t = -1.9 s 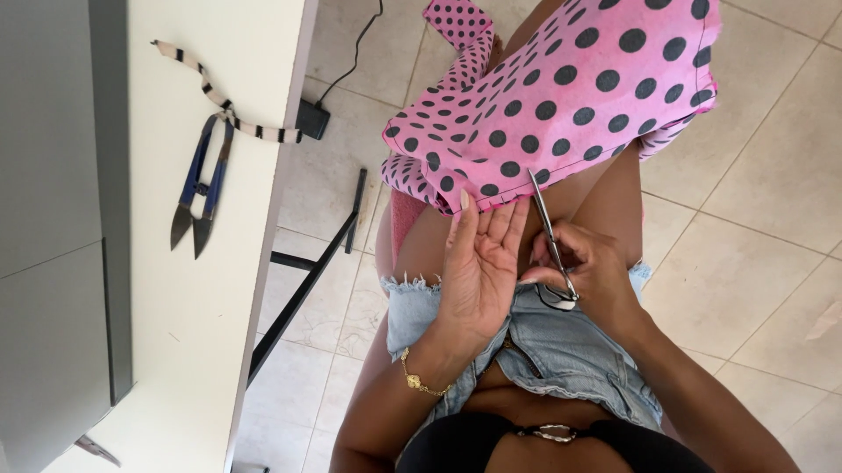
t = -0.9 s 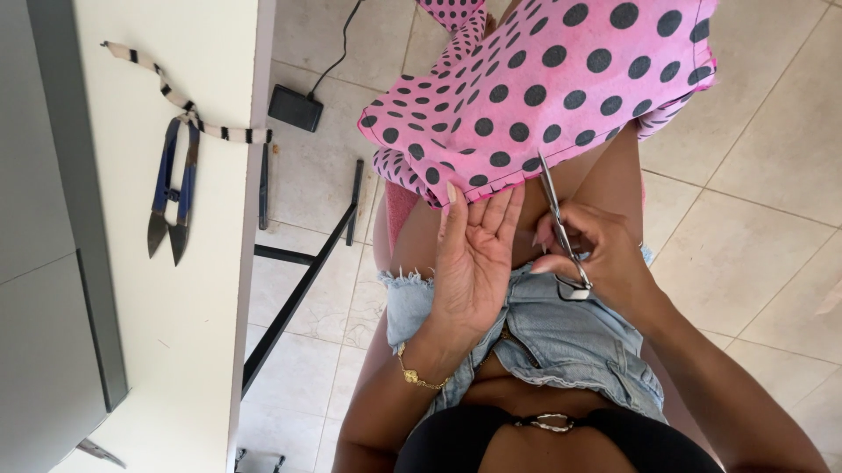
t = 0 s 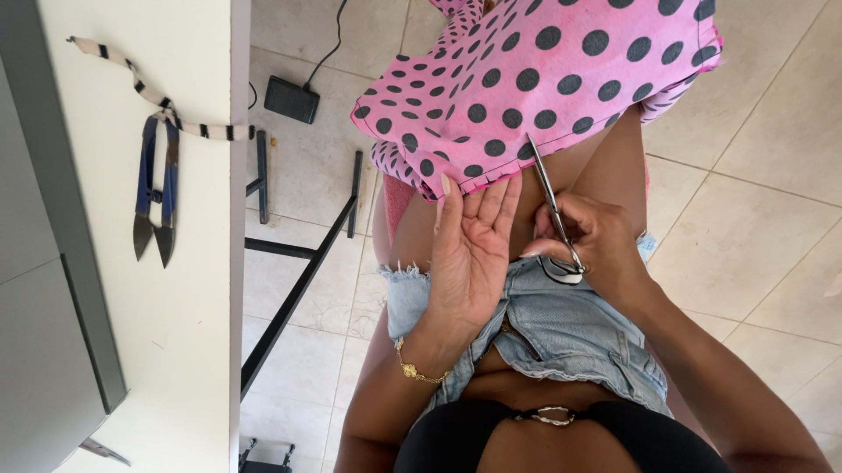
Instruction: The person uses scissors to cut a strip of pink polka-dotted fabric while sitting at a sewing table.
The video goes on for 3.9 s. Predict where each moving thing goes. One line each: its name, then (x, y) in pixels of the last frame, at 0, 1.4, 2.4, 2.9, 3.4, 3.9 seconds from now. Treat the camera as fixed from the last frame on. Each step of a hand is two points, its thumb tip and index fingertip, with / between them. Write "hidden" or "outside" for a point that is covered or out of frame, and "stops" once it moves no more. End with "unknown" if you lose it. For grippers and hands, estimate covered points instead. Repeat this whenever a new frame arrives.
pink polka-dot fabric: (530, 81) (532, 88) (533, 92) (535, 90) (538, 89) (547, 84)
silver scissors: (555, 214) (572, 223) (576, 212) (586, 199) (582, 199) (591, 193)
right hand: (519, 257)/(537, 231) (536, 263)/(552, 233) (540, 254)/(556, 222) (547, 238)/(562, 211) (545, 240)/(560, 214) (552, 232)/(565, 206)

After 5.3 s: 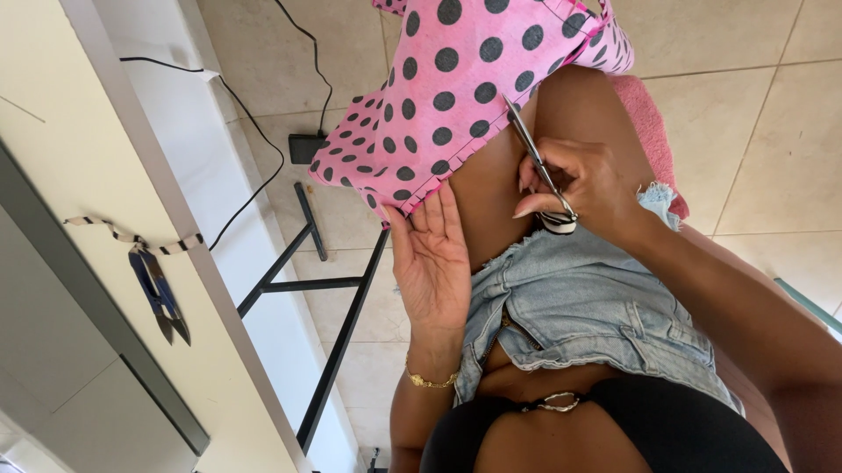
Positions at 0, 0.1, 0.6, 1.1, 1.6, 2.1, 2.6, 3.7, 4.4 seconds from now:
pink polka-dot fabric: (454, 95) (453, 95) (454, 96) (472, 76) (521, 37) outside outside (403, 98) (445, 85)
silver scissors: (538, 164) (537, 165) (535, 163) (714, 118) outside outside hidden (569, 209) (527, 176)
left hand: (389, 215)/(393, 184) (390, 214)/(393, 185) (389, 215)/(392, 185) (358, 238)/(396, 242) (399, 23)/(387, 53) (400, 89)/(329, 13) outside (401, 191)/(442, 136) (429, 164)/(454, 120)
right hand: (510, 216)/(522, 184) (510, 214)/(523, 185) (510, 210)/(526, 185) (629, 155)/(673, 108) outside outside outside (544, 253)/(543, 210) (497, 223)/(507, 194)

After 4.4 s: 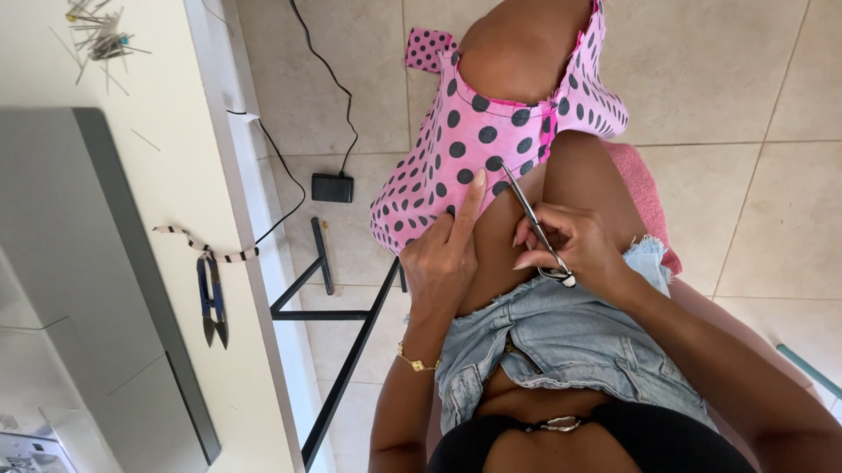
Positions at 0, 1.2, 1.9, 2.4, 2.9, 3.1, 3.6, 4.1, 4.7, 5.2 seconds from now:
pink polka-dot fabric: (474, 151) (488, 150) (490, 148) (491, 147) (494, 146) (496, 144) (496, 147) (499, 150) (507, 145) (608, 111)
silver scissors: (537, 229) (538, 232) (542, 225) (542, 222) (553, 228) (550, 218) (546, 217) (555, 235) (611, 59) outside
left hand: (455, 212)/(479, 179) (462, 211)/(483, 180) (455, 215)/(480, 183) (456, 215)/(480, 184) (459, 214)/(481, 183) (457, 215)/(478, 183) (455, 214)/(477, 181) (453, 218)/(477, 186) (489, 170)/(466, 171) (522, 180)/(490, 163)
right hand: (510, 266)/(519, 242) (513, 268)/(523, 247) (513, 256)/(525, 235) (514, 256)/(526, 237) (522, 260)/(531, 239) (520, 253)/(530, 229) (516, 249)/(527, 231) (533, 272)/(538, 241) (582, 68)/(590, 62) (787, 43)/outside

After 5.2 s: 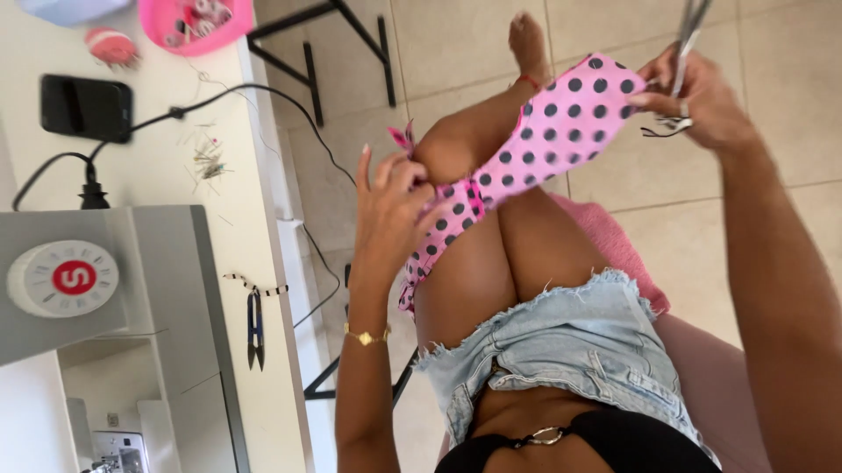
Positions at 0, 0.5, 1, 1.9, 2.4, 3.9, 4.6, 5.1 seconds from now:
pink polka-dot fabric: (513, 160) (544, 129) (409, 202) (420, 214) (427, 217) stops
silver scissors: (680, 68) outside (376, 97) (485, 299) (490, 301) (486, 299) (493, 302) (493, 293)
left hand: (455, 206)/(432, 199) (442, 329)/(420, 296) (415, 280)/(390, 300) (421, 278)/(417, 259) (420, 278)/(408, 248) (428, 286)/(414, 255) (429, 285)/(412, 254) (428, 277)/(414, 250)
right hand: (634, 105)/(667, 85) (476, 6)/outside (365, 115)/(366, 116) (481, 333)/(479, 313) (483, 334)/(485, 315) (476, 332)/(479, 311) (485, 340)/(487, 316) (484, 326)/(488, 307)

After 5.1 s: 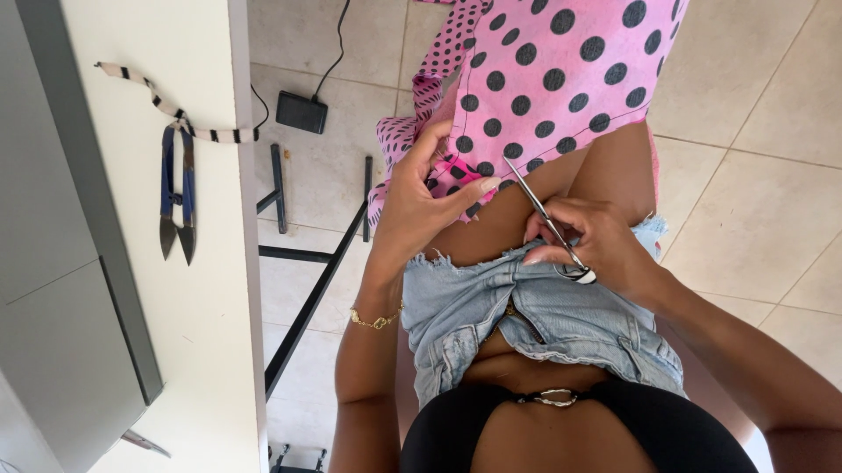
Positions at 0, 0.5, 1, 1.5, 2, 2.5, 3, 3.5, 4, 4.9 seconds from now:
pink polka-dot fabric: (537, 85) (540, 85) (538, 87) (542, 86) (543, 83) (542, 85) (546, 84) (550, 81) (565, 70) (559, 61)
silver scissors: (549, 222) (556, 232) (561, 212) (563, 212) (572, 207) (573, 207) (583, 199) (582, 202) (587, 204) (645, 242)
left hand: (490, 184)/(474, 131) (489, 179)/(473, 126) (489, 179)/(473, 125) (493, 182)/(476, 128) (490, 177)/(472, 119) (493, 174)/(475, 116) (493, 179)/(475, 119) (487, 191)/(478, 149) (510, 131)/(491, 139) (396, 122)/(358, 93)
right hand: (523, 262)/(532, 237) (530, 276)/(538, 243) (534, 255)/(542, 227) (536, 252)/(544, 227) (541, 248)/(550, 219) (540, 245)/(551, 223) (549, 240)/(558, 208) (547, 238)/(557, 214) (550, 237)/(559, 208) (600, 230)/(630, 193)

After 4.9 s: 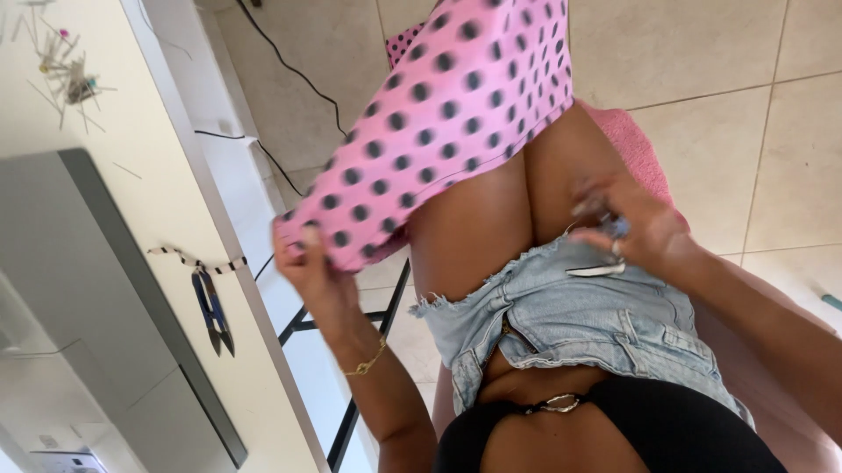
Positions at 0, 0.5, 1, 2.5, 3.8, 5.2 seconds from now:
pink polka-dot fabric: (441, 131) (451, 108) (446, 110) (426, 179) stops
silver scissors: (608, 236) (664, 13) hidden (528, 227) (542, 229) (534, 211)
left hand: (328, 220)/(303, 207) (327, 254)/(300, 213) (415, 280)/(412, 241) (414, 273)/(409, 254) (414, 274)/(405, 251) (413, 274)/(396, 247)
right hand: (564, 237)/(578, 197) (649, 4)/outside unknown

